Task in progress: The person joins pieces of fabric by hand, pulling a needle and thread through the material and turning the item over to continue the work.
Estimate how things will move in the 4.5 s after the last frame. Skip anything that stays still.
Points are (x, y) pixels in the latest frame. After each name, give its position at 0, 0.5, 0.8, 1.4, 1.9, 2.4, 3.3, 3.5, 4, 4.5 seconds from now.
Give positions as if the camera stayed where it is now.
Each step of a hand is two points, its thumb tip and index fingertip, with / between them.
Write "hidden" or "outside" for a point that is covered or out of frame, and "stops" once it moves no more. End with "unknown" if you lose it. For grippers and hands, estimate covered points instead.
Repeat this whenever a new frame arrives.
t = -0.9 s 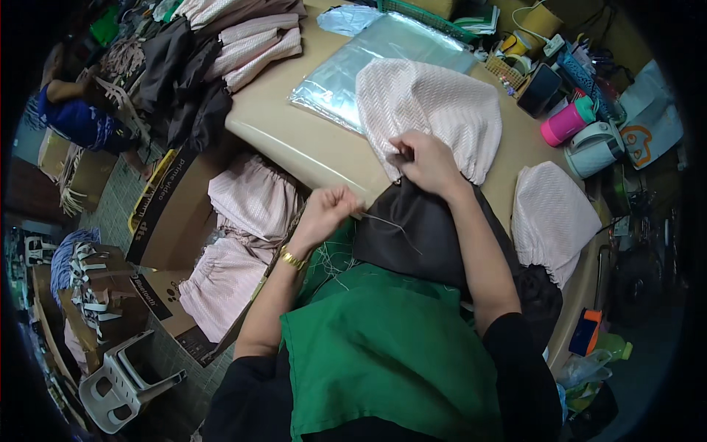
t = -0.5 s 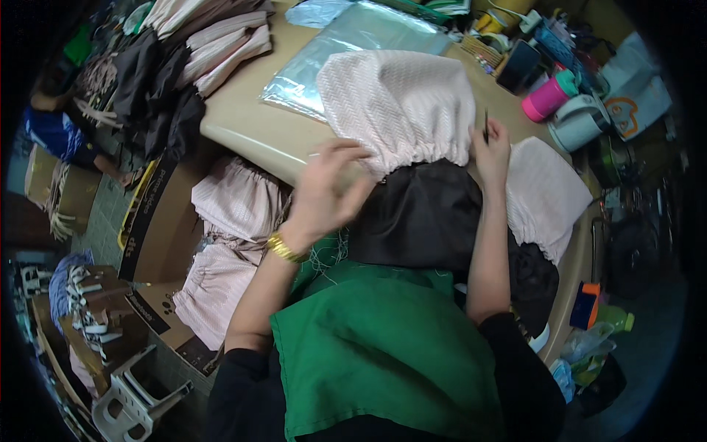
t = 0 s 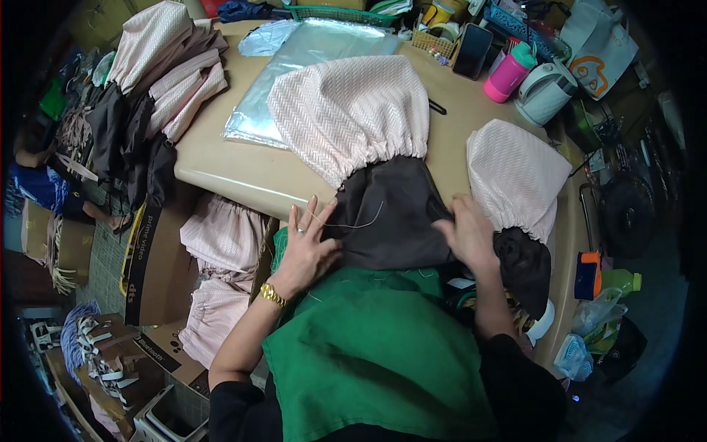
pink drawstring pouch with dark lining: (365, 138) (373, 145) (378, 142) (363, 110) (309, 107) (293, 125) (321, 155) (322, 151) (319, 154) (306, 147)
black thread snips: (437, 107) (437, 107) (437, 107) (437, 107) (437, 107) (437, 107) (409, 114) (438, 123) (394, 198) (385, 182)
left hand: (340, 258)/(342, 231) (273, 203)/(263, 200) (378, 178)/(371, 151) (420, 152)/(425, 142) (349, 107)/(357, 95) (368, 154)/(381, 136) (349, 213)/(354, 208) (348, 209)/(353, 203) (365, 217)/(357, 200) (362, 217)/(346, 198)
right hand: (443, 214)/(457, 196) (448, 215)/(446, 202) (421, 231)/(421, 225) (368, 156)/(370, 135) (317, 101)/(311, 77) (295, 118)/(289, 102) (415, 111)/(419, 110) (435, 120)/(425, 130) (373, 205)/(388, 205) (361, 190)/(370, 183)

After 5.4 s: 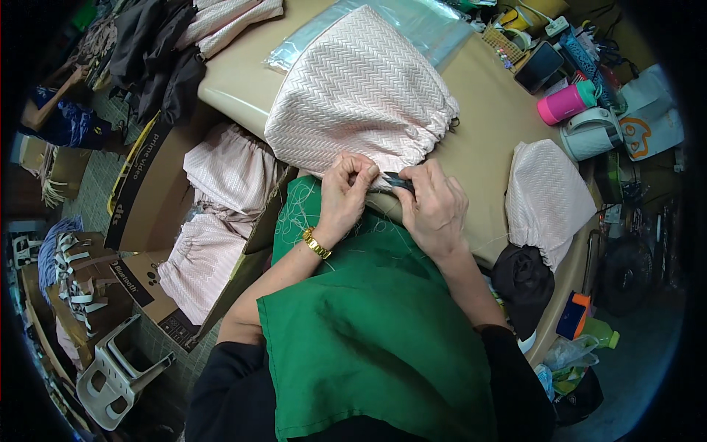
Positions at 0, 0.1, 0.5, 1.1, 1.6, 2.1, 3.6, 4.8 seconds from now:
pink drawstring pouch with dark lining: (359, 102) (357, 102) (357, 104) (373, 102) (373, 100) (371, 105) (378, 114) (378, 123)
black thread snips: (399, 181) (395, 179) (418, 192) (441, 171) (414, 187) (435, 189) (423, 120) (370, 52)
left hand: (374, 167)/(371, 174) (374, 168)/(372, 178) (366, 203)/(358, 193) (397, 181)/(393, 174) (390, 180)/(384, 180) (367, 226)/(368, 210) (352, 151)/(369, 130) (385, 131)/(379, 149)
right hand: (401, 190)/(407, 179) (400, 189)/(406, 183) (394, 190)/(412, 176) (420, 172)/(428, 168) (414, 193)/(421, 184) (415, 187)/(431, 180) (395, 121)/(395, 115) (346, 72)/(342, 49)

